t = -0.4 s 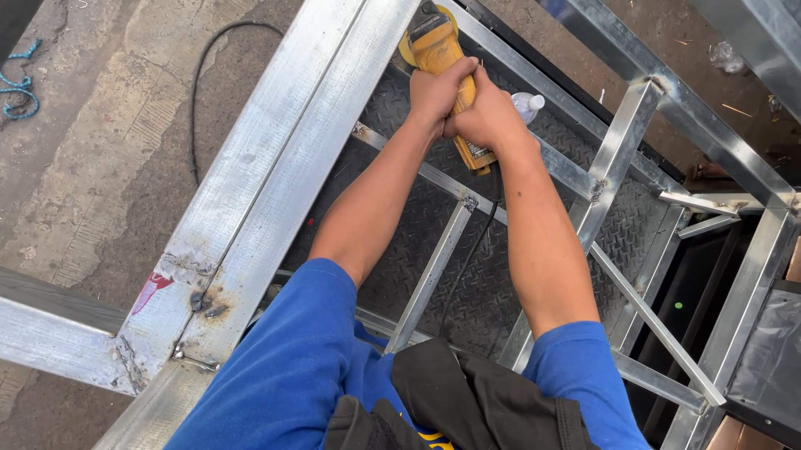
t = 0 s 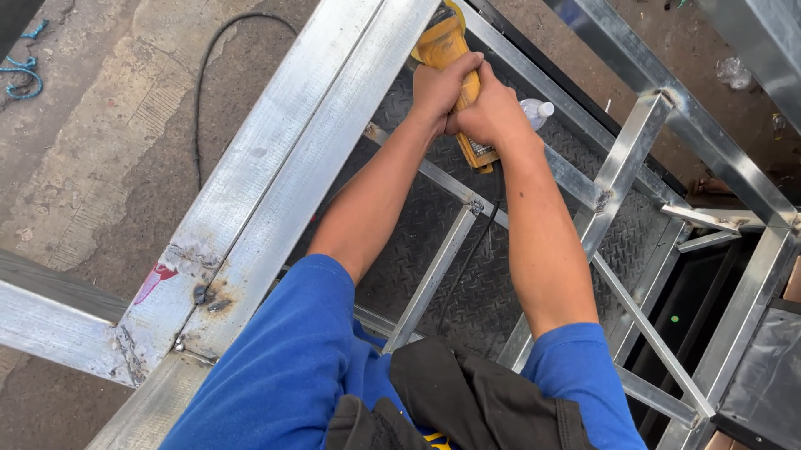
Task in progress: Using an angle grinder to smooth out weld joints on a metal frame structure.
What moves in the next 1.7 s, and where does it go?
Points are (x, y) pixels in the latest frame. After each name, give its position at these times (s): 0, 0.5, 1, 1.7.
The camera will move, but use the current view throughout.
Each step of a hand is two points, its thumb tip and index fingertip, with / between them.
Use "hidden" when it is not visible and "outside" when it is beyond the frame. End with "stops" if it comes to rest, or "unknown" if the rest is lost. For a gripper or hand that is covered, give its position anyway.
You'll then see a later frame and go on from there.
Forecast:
yellow angle grinder: (459, 79) (462, 82) (458, 91) (440, 61)
right hand: (456, 121)/(467, 66) (459, 124)/(472, 62) (461, 142)/(470, 81) (436, 121)/(459, 58)

